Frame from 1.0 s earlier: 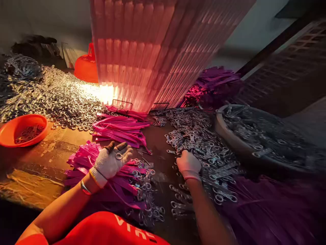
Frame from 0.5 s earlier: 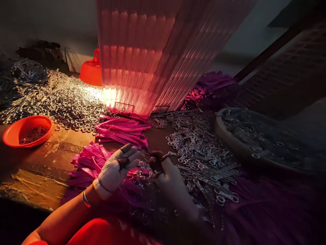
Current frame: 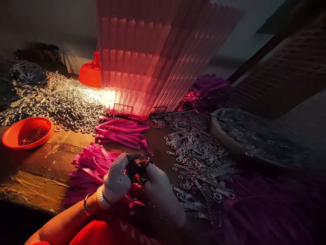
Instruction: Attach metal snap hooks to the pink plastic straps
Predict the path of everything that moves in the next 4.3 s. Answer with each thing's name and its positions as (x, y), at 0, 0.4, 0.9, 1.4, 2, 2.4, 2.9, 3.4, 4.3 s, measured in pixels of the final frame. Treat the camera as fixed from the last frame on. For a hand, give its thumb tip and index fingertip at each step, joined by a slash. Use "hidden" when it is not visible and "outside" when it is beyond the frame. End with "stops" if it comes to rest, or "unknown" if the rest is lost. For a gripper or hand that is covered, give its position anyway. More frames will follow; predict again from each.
metal snap hook: (137, 170) (123, 167) (109, 158) (99, 149) (132, 174) (135, 179) (138, 178) (133, 188) hidden
pink plastic strap: hidden hidden (117, 140) (110, 170) (116, 201) (130, 199) (136, 199) (129, 205) hidden
left hand: (135, 167)/(140, 156) (121, 156)/(124, 150) (114, 158)/(118, 155) (101, 146)/(101, 144) (128, 168)/(122, 178) (132, 180)/(129, 186) (136, 185)/(134, 189) (127, 188)/(126, 195) (129, 147)/(129, 147)
right hand: (143, 174)/(138, 173) (130, 171)/(129, 172) (121, 148)/(122, 149) (120, 206)/(119, 209) (143, 184)/(139, 184) (142, 186)/(140, 188) (146, 187)/(142, 185) (138, 195)/(139, 192) (173, 193)/(167, 191)

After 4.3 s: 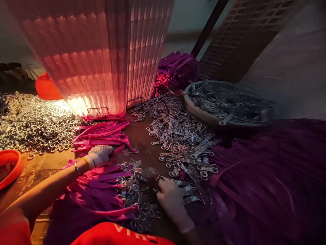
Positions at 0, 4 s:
right hand: (164, 188)/(159, 188) (145, 146)/(146, 145)

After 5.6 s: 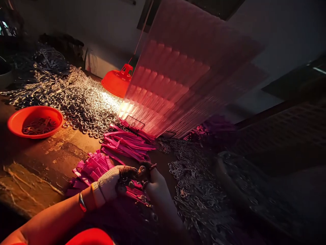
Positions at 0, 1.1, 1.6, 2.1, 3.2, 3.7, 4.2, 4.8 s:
metal snap hook: (137, 174) (140, 182) (163, 178) (161, 181) (146, 182) (141, 180) (136, 188) hidden
pink plastic strap: hidden hidden (148, 155) hidden (136, 161) (135, 162) (129, 182) hidden
left hand: (134, 171)/(135, 173) (143, 180)/(138, 186) (147, 166)/(144, 165) unknown
right hand: (140, 171)/(138, 163) (145, 190)/(141, 189) (162, 184)/(155, 181) (163, 184)/(154, 176) (151, 196)/(145, 191) (147, 195)/(142, 188) (140, 195)/(140, 190) (188, 204)/(183, 203)

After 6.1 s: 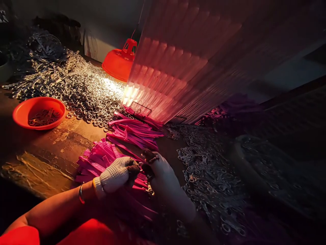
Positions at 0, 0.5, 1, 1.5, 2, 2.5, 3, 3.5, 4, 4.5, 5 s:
metal snap hook: (141, 165) (128, 157) (122, 163) (118, 152) (142, 163) (144, 171) (148, 173) (149, 185) hidden hidden hidden
pink plastic strap: hidden hidden (131, 144) (128, 170) (133, 186) (138, 186) (133, 207) (134, 198) hidden hidden hidden
metal snap hook: hidden hidden hidden hidden hidden hidden hidden hidden hidden (181, 171) (149, 175)
left hand: (141, 165)/(136, 176) (134, 153)/(132, 158) (131, 156)/(132, 157) (126, 146)/(127, 148) (141, 161)/(133, 170) (147, 173)/(138, 183) (140, 180)/(142, 187) (137, 180)/(138, 187) (141, 156)/(142, 160) (148, 167)/(150, 163) unknown
right hand: (149, 167)/(140, 157) (142, 155)/(141, 159) (138, 152)/(140, 159) (136, 193)/(133, 200) (152, 172)/(145, 171) (150, 179)/(145, 174) (150, 184)/(149, 182) (151, 186)/(152, 183) (176, 180)/(173, 174) (180, 173)/(178, 171) (152, 185)/(138, 173)

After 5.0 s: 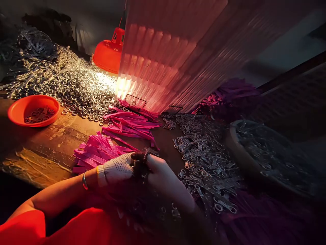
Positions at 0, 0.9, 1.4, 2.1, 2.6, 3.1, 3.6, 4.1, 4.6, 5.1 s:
metal snap hook: (140, 162) (137, 171) (134, 170) (134, 162) (134, 165) (121, 160) (120, 171) (121, 178) (115, 147) (117, 151)
right hand: (142, 170)/(129, 160) (142, 166)/(137, 155) (140, 166)/(135, 154) (141, 156)/(141, 150) (138, 161)/(136, 153) (145, 166)/(146, 159) (124, 178)/(119, 162) (132, 183)/(124, 177) (130, 146)/(127, 148) unknown

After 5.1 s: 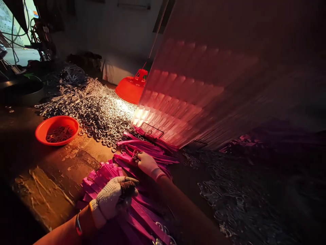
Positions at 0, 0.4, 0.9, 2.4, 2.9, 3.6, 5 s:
metal snap hook: (130, 191) (129, 185) (137, 199) outside hidden hidden hidden
pink plastic strap: hidden (134, 173) (152, 197) (142, 221) hidden hidden hidden
metal snap hook: hidden hidden hidden hidden (215, 232) (157, 227) (137, 208)
left hand: (136, 182)/(139, 185) (133, 179)/(135, 180) (145, 188)/(144, 195) (137, 194)/(139, 191) (163, 201)/(168, 211) (164, 226)/(163, 228) (148, 194)/(149, 191)

